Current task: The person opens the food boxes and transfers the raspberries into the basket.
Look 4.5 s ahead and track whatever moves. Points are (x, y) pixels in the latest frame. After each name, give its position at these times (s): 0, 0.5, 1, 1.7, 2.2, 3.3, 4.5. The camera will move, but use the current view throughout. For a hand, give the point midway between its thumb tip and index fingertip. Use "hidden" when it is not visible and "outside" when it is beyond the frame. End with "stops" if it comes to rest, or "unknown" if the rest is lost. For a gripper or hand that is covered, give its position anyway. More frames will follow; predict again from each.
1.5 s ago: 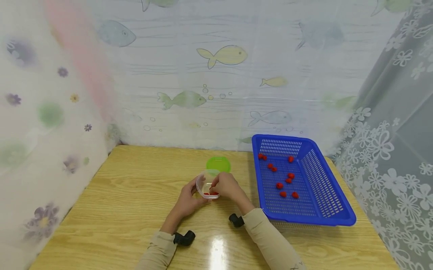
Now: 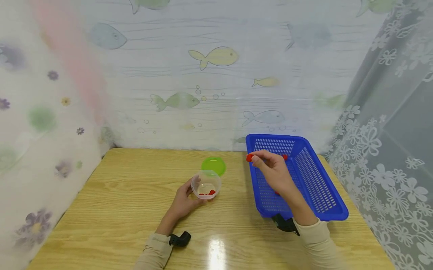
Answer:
red raspberry: (250, 157) (278, 150) (289, 145) (272, 167) stops
red raspberry: (212, 192) (212, 192) (212, 192) (212, 192) (212, 192) hidden (204, 186)
right hand: (248, 158) (276, 150) (287, 145) (289, 144) (258, 155) (206, 194) (201, 186)

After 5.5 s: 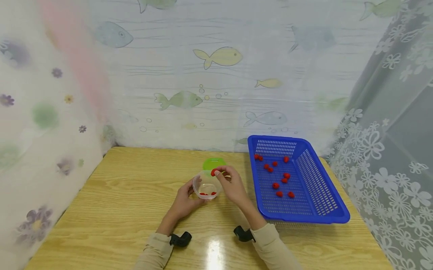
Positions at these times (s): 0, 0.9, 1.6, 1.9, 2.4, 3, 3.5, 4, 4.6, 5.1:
red raspberry: (214, 173) (247, 177) (282, 151) (286, 147) (289, 147) (264, 196) stops
right hand: (213, 171) (246, 176) (281, 150) (284, 147) (288, 146) (274, 147) (228, 177) (208, 184) (204, 190) (207, 195)

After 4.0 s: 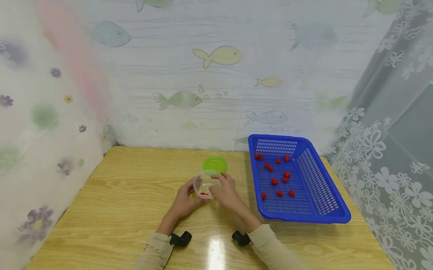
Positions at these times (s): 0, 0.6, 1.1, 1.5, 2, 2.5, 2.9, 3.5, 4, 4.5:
red raspberry: hidden hidden hidden hidden hidden hidden hidden hidden (205, 190) (205, 176)
right hand: (208, 183) (204, 189) (207, 194) (207, 196) (208, 196) (208, 194) (207, 194) (207, 194) (207, 193) (203, 176)

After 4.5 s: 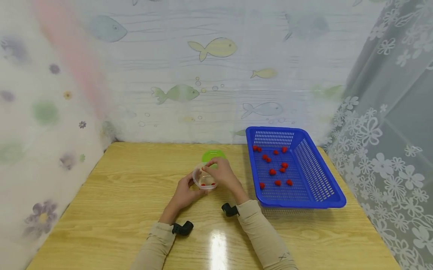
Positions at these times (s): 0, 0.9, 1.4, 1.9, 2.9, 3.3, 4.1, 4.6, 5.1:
red raspberry: (204, 169) (199, 158) (253, 149) (295, 139) (293, 137) (273, 168) stops
right hand: (201, 168) (198, 158) (252, 149) (292, 139) (290, 137) (288, 136) (230, 172) (209, 175) (201, 180)

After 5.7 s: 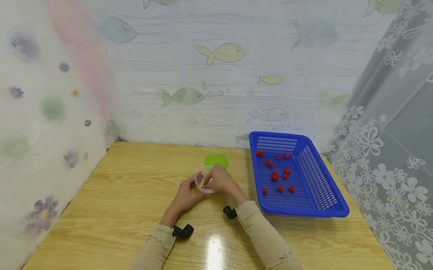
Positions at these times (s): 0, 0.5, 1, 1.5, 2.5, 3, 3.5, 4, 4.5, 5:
red raspberry: hidden hidden hidden hidden (202, 183) (206, 173) (209, 173) (233, 179) (290, 184) (310, 177)
right hand: (202, 187) (202, 188) (204, 188) (205, 189) (201, 184) (205, 175) (206, 174) (231, 181) (287, 186) (305, 179)

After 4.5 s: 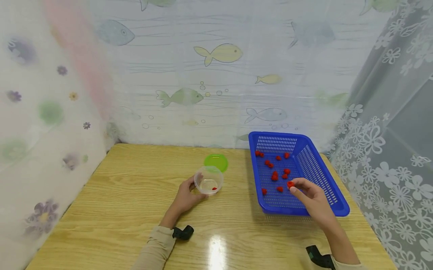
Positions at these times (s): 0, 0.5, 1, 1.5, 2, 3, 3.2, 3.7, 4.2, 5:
red raspberry: (290, 184) (310, 177) (317, 174) (317, 175) (281, 195) stops
right hand: (288, 187) (305, 178) (312, 176) (312, 177) (311, 177) (238, 193) (220, 195) (210, 182) (212, 188) (208, 189)

